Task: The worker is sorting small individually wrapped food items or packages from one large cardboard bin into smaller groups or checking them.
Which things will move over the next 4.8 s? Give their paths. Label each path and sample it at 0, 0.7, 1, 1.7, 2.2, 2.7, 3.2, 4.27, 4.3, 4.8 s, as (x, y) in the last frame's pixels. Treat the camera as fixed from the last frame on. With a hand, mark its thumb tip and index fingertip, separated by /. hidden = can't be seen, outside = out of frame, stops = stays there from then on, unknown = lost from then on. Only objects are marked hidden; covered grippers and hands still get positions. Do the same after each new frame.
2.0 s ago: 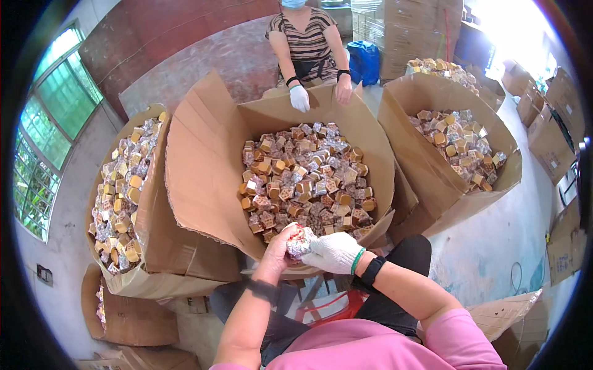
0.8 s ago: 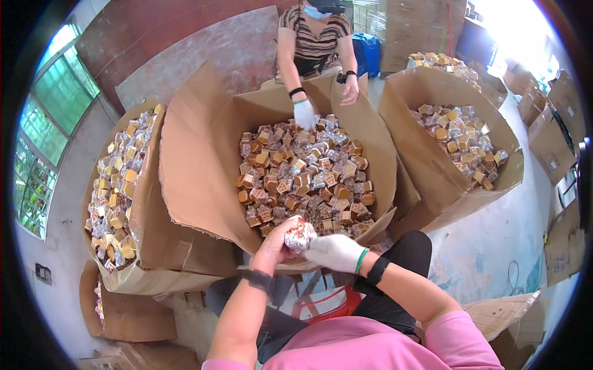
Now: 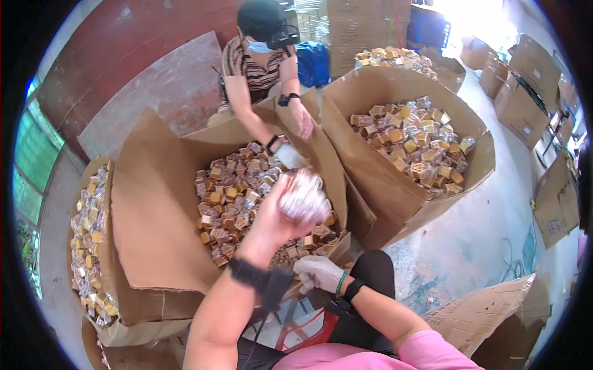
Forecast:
bunch of wrapped gingerbread houses: hidden (297, 265) (297, 265) (302, 275) (313, 260) (325, 261) (307, 256) (259, 278) (259, 277) (259, 296)
left hand: (286, 173)/(312, 179) (262, 227)/(264, 232) (289, 261)/(285, 261) (304, 278)/(301, 277) (316, 260)/(315, 260) (326, 261)/(318, 262) (307, 258)/(301, 255) (277, 290)/(244, 260) (274, 289)/(240, 259) (274, 307)/(245, 266)
right hand: (300, 264)/(302, 270) (308, 228)/(307, 223) (308, 217)/(313, 213) (309, 221)/(309, 212) (310, 223)/(310, 214) (308, 221)/(307, 214) (310, 220)/(313, 219) (272, 264)/(265, 258) (276, 257)/(269, 256) (264, 284)/(282, 296)

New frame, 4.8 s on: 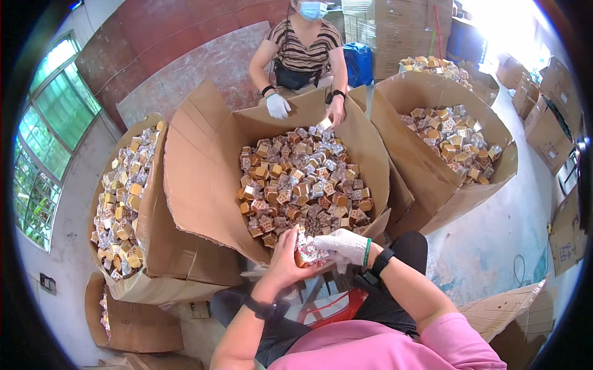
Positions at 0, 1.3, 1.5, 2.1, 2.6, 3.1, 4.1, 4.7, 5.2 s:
bunch of wrapped gingerbread houses: (310, 250) (316, 260) (323, 259) (339, 214) hidden hidden hidden hidden hidden
left hand: (317, 268)/(296, 225) (329, 285)/(308, 234) (329, 284)/(308, 232) (339, 216)/(346, 204) (358, 147)/(356, 152) (315, 215)/(310, 220) (331, 256)/(326, 261) (327, 255)/(329, 258) (339, 248)/(343, 251)
right hand: (316, 240)/(329, 254) (316, 235)/(323, 246) (331, 221)/(338, 232) (344, 231)/(343, 234) (366, 218)/(362, 216) (355, 196)/(360, 198) (353, 195)/(355, 190) stops

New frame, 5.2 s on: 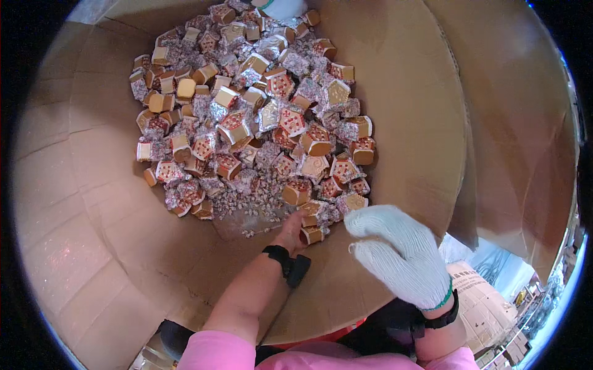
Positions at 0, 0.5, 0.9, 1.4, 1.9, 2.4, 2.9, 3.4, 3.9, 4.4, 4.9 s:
bunch of wrapped gingerbread houses: (313, 222) (306, 216) (267, 278) (259, 355) (250, 363) outside (259, 341) (252, 348) (250, 353) (241, 333) hidden
left hand: (311, 211)/(318, 213) (298, 212)/(308, 208) (234, 284)/(258, 246) (223, 325)/(246, 304) (213, 324)/(239, 312) (232, 330)/(265, 324) (226, 316)/(260, 320) (201, 316)/(231, 295) (209, 315)/(241, 300) (208, 311)/(237, 311) unknown
right hand: (358, 253)/(359, 230) (358, 226)/(359, 215) (333, 274)/(335, 232) (272, 360)/(272, 347) outside/(275, 358) outside outside/(295, 363) (274, 364)/(284, 348) outside/(280, 359) (311, 343)/(315, 344) (323, 327)/(324, 331)

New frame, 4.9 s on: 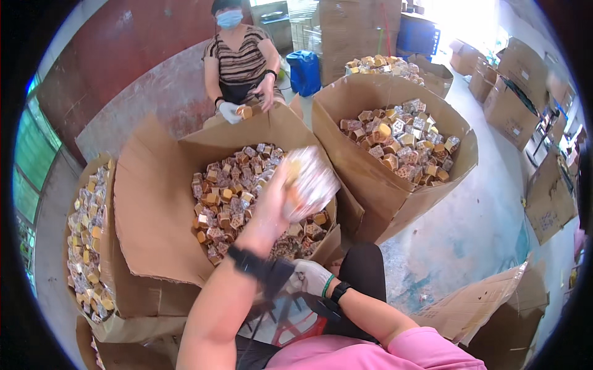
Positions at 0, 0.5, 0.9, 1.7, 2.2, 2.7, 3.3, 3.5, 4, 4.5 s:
bunch of wrapped gingerbread houses: hidden (286, 258) (286, 258) (297, 260) (300, 232) (283, 228) (277, 227) (276, 226) (277, 232) (267, 234)
left hand: (282, 168)/(298, 171) (268, 197)/(271, 204) (276, 241)/(272, 242) (300, 268)/(293, 267) (303, 238)/(303, 239) (283, 234)/(287, 236) (275, 230)/(285, 232) (272, 230)/(283, 230) (280, 239)/(280, 242) (275, 259)/(267, 254)
right hand: (292, 267)/(293, 272) (315, 216)/(312, 214) (305, 204)/(311, 206) (307, 211)/(307, 202) (307, 212)/(307, 204) (305, 214)/(306, 206) (301, 217)/(302, 210) (300, 216)/(301, 211) (299, 211)/(303, 213) (280, 239)/(277, 236)

